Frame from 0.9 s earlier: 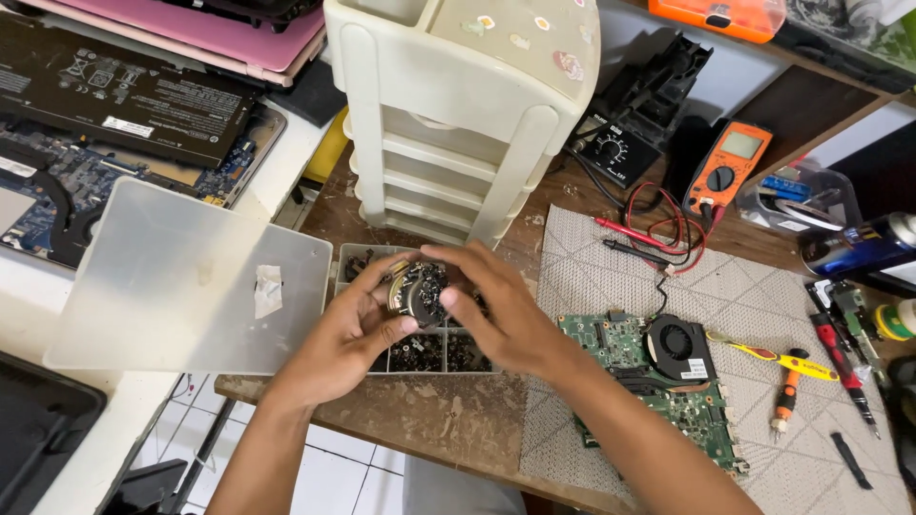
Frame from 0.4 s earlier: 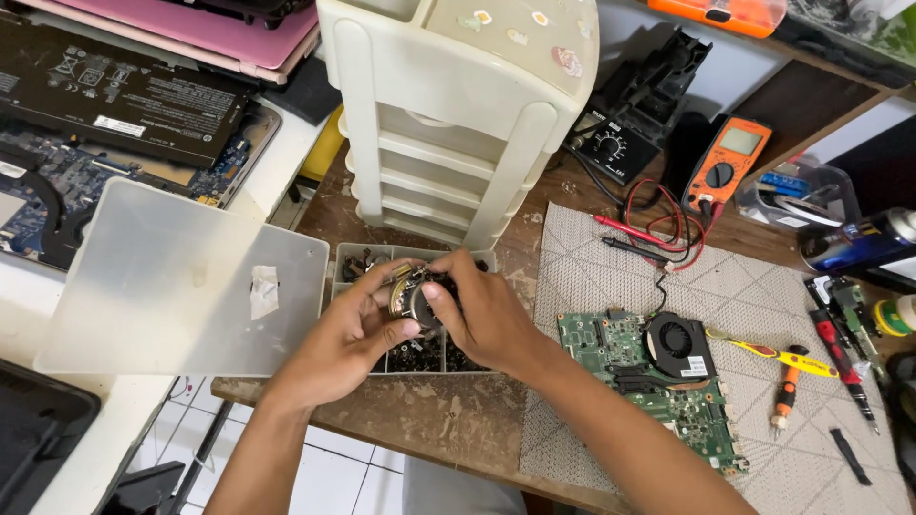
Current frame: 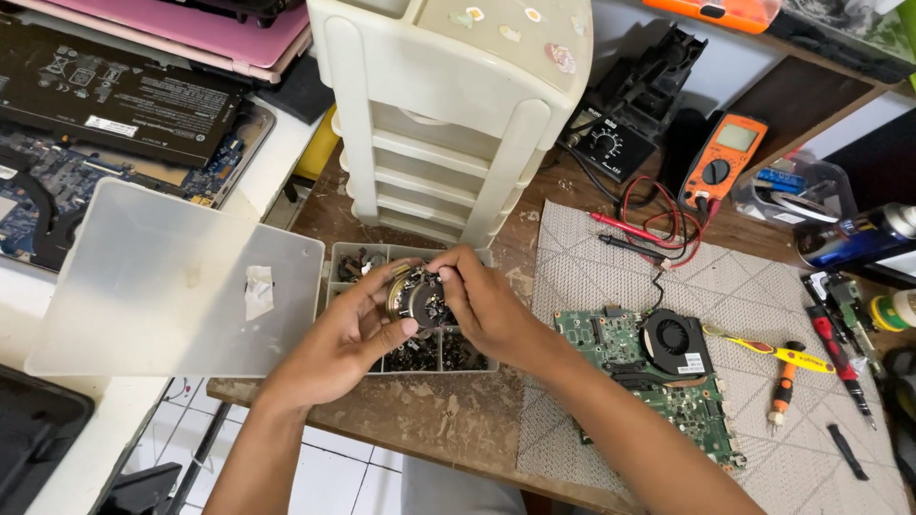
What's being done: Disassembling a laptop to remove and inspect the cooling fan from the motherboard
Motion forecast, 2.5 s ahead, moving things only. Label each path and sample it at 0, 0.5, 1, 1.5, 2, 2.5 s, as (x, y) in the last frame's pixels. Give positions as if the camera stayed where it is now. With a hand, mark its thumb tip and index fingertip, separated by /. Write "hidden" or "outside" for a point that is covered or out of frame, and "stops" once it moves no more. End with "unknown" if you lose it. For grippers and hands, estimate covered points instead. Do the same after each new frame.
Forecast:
round speaker magnet covered with screws: (418, 296) (398, 292) (411, 302) (395, 302) (400, 302) (387, 312)
left hand: (407, 331)/(415, 269) (406, 314)/(412, 252) (420, 332)/(416, 261) (414, 329)/(407, 262) (424, 331)/(415, 261) (420, 344)/(410, 273)
right hand: (444, 276)/(426, 276) (448, 295)/(436, 294) (398, 318)/(420, 280) (405, 283)/(404, 291) (429, 273)/(417, 284) (443, 296)/(436, 289)

